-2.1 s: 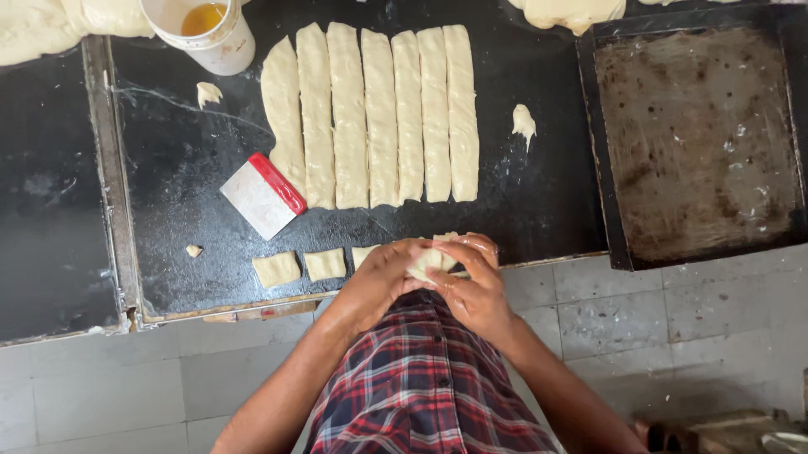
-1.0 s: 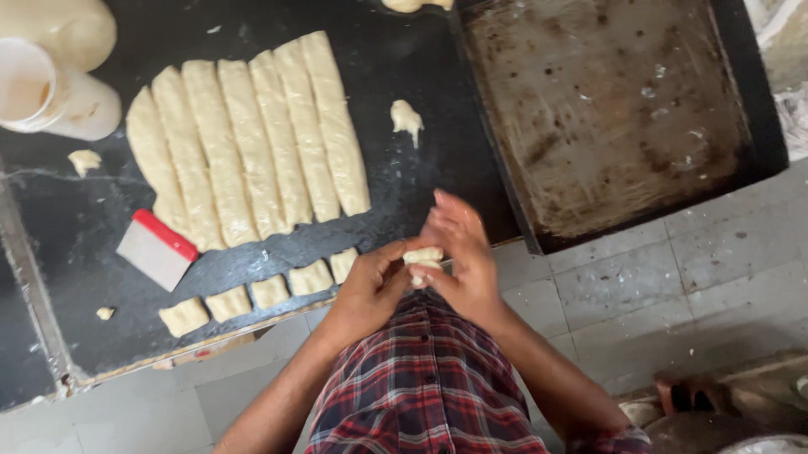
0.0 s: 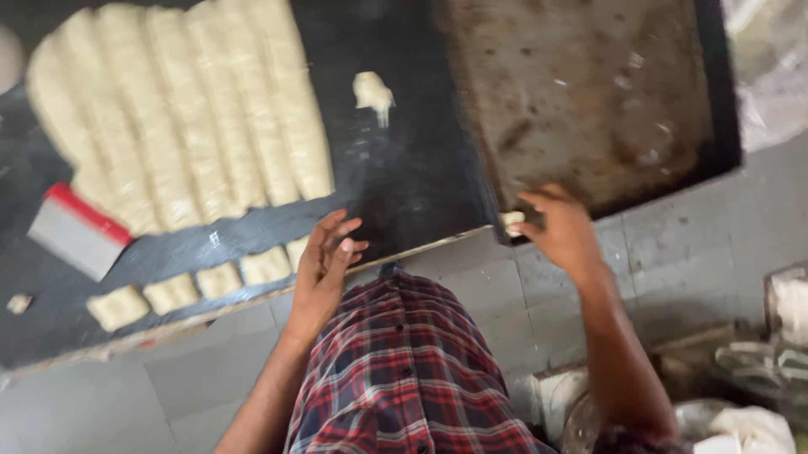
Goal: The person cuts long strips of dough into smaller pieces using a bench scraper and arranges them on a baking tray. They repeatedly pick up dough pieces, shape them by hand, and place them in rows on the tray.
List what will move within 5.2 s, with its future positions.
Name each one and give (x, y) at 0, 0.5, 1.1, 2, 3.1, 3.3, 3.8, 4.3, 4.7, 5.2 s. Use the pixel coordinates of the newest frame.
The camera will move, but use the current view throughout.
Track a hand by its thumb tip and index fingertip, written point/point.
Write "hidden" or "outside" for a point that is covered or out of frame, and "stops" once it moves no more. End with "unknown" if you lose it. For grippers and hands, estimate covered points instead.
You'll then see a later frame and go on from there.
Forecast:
small dough piece: (298, 252) (321, 252) (289, 222) (265, 242) (269, 273) (279, 257) (413, 242) (510, 210) (502, 201) (502, 201)
small dough piece: (265, 266) (265, 266) (265, 266) (265, 266) (265, 266) (265, 266) (265, 266) (265, 266) (265, 266) (260, 283)
ragged dough scrap: (372, 93) (372, 93) (380, 79) (392, 111) stops
left hand: (348, 242)/(343, 212) (266, 257)/(272, 244) (289, 221)/(297, 205) (278, 239)/(287, 214) (280, 273)/(289, 248) (272, 246)/(298, 233) (420, 253)/(422, 209) (371, 229)/(364, 201) (200, 258)/(207, 240) (264, 278)/(281, 264)
right hand: (518, 227)/(523, 193) (321, 255)/(324, 240) (390, 88)/(388, 84) (294, 236)/(270, 226) (280, 257)/(267, 245) (287, 292)/(273, 261) (447, 241)/(420, 201) (503, 211)/(505, 193) (366, 227)/(364, 203) (284, 290)/(281, 264)

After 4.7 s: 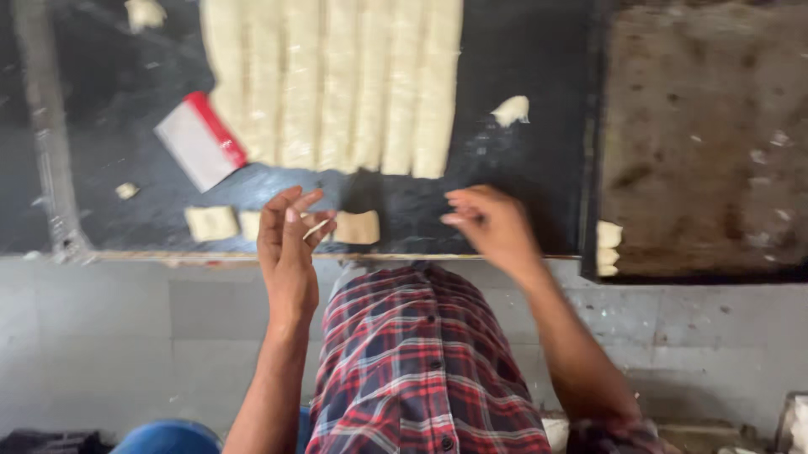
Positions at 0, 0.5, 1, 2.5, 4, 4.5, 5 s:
small dough piece: (356, 227) (343, 250) (383, 242) (468, 243) (598, 206) stops
small dough piece: (304, 227) (304, 227) (304, 227) (304, 227) (338, 222) (388, 218) (361, 226)
left hand: (292, 210)/(298, 193) (340, 246)/(357, 237) (367, 231)/(394, 227) (460, 239)/(467, 193) (334, 220)/(345, 209) (384, 221)/(396, 201) (358, 229)/(373, 208)
right hand: (449, 223)/(453, 199) (355, 263)/(360, 237) (378, 271)/(376, 241) (475, 251)/(476, 226) (497, 106)/(522, 80) (393, 229)/(386, 219) (363, 261)/(362, 229)

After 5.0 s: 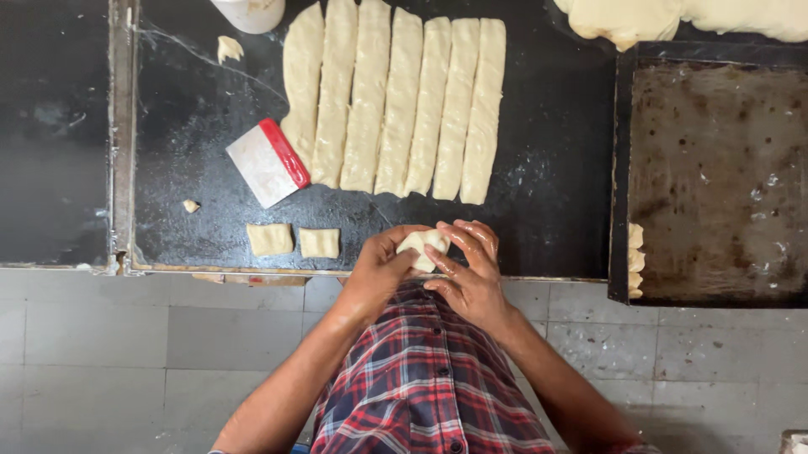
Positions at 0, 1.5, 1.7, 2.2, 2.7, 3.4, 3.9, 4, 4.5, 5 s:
small dough piece: (423, 248) (523, 265) (610, 229) (634, 210) stops
small dough piece: (319, 242) (319, 242) (319, 242) (319, 242) (292, 252) (234, 325) (268, 286) (320, 276) (478, 273) (434, 276)
left hand: (417, 251)/(430, 231) (519, 271)/(521, 237) (537, 253)/(531, 215) (404, 240)/(410, 226) (260, 284)/(261, 271) (241, 322)/(246, 308) (296, 281)/(289, 250) (339, 276)/(321, 234) (443, 275)/(466, 260) (428, 284)/(432, 256)
right hand: (426, 281)/(428, 250) (509, 277)/(516, 239) (607, 241)/(612, 216) (635, 189)/(659, 164) (312, 255)/(316, 243) (201, 256)/(191, 254) (307, 288)/(290, 270) (343, 261)/(332, 241) (461, 283)/(477, 244) (439, 266)/(438, 253)

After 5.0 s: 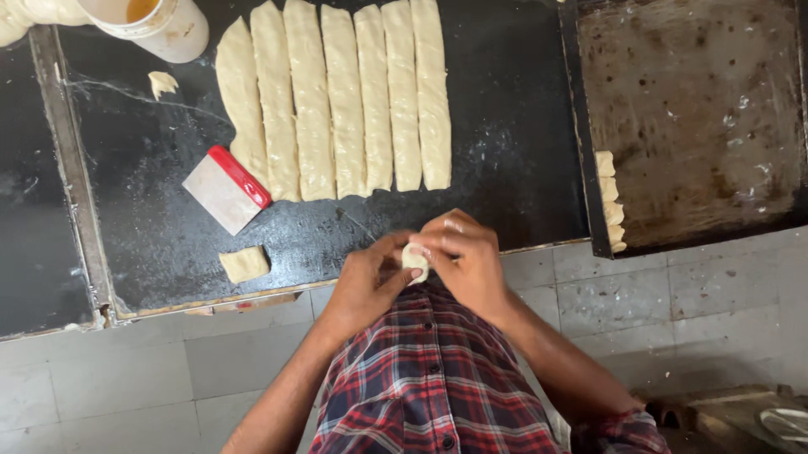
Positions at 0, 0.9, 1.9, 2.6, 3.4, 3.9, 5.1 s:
small dough piece: (415, 261) (539, 224) (589, 141) stops
small dough piece: (244, 264) (244, 264) (244, 264) (347, 276) (406, 256) (410, 256) hidden
left hand: (415, 271)/(413, 242) (506, 230)/(490, 188) (268, 323)/(267, 312) (345, 273)/(322, 246) (411, 270)/(405, 238) (403, 269)/(419, 247) (376, 246)/(363, 229)
right hand: (421, 250)/(417, 238) (524, 235)/(520, 212) (305, 261)/(297, 243) (340, 262)/(333, 253) (424, 249)/(417, 236) (409, 279)/(405, 267) (507, 65)/(511, 38)

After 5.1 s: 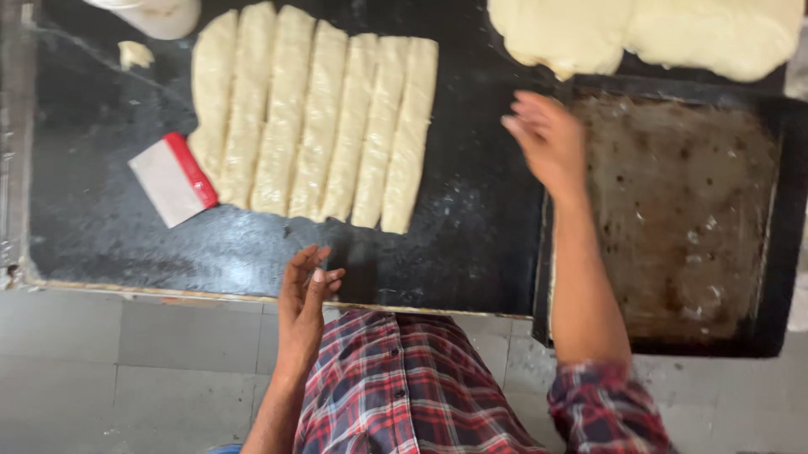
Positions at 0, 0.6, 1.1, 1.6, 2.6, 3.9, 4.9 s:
long dough strip: (412, 135) (378, 182) (255, 307) (262, 285) (353, 276) (239, 267) (332, 266)
left hand: (320, 272)/(316, 248) (311, 218)/(350, 205) (185, 284)/(260, 294) (164, 258)/(239, 279) (203, 215)/(270, 249) (162, 256)/(166, 234) (194, 250)/(189, 230)
right hand: (508, 125)/(520, 99) (370, 224)/(383, 181) (425, 226)/(444, 211) (402, 263)/(416, 248) (366, 334)/(406, 270) (152, 333)/(161, 254) (184, 201)/(195, 178)

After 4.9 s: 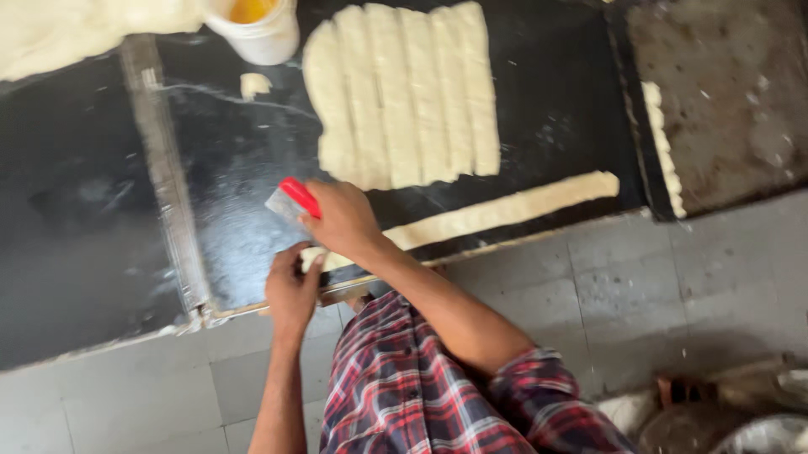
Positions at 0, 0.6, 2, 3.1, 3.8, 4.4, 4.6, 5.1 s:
ragged dough scrap: (254, 84) (254, 84) (254, 84) (254, 84) (258, 132) hidden hidden hidden
long dough strip: (461, 222) (442, 228) (441, 227) hidden hidden hidden hidden hidden
red-handled bench scraper: (294, 204) (593, 174) (457, 203) (382, 202) (429, 149) stops
small dough piece: hidden hidden hidden (311, 277) (275, 319) (436, 248) (504, 230) (589, 206)
left hand: (322, 259)/(308, 243) (326, 248)/(314, 247) (321, 259)/(309, 245) (319, 282)/(308, 271) (278, 323)/(265, 303) (440, 255)/(415, 217) (495, 235)/(499, 213) (609, 213)/(611, 194)
right hand: (307, 212)/(312, 187) (594, 178)/(614, 159) (456, 217)/(468, 188) (374, 206)/(387, 170) (256, 134)/(241, 116) (447, 238)/(437, 227) (517, 251)/(515, 231) (605, 207)/(574, 191)

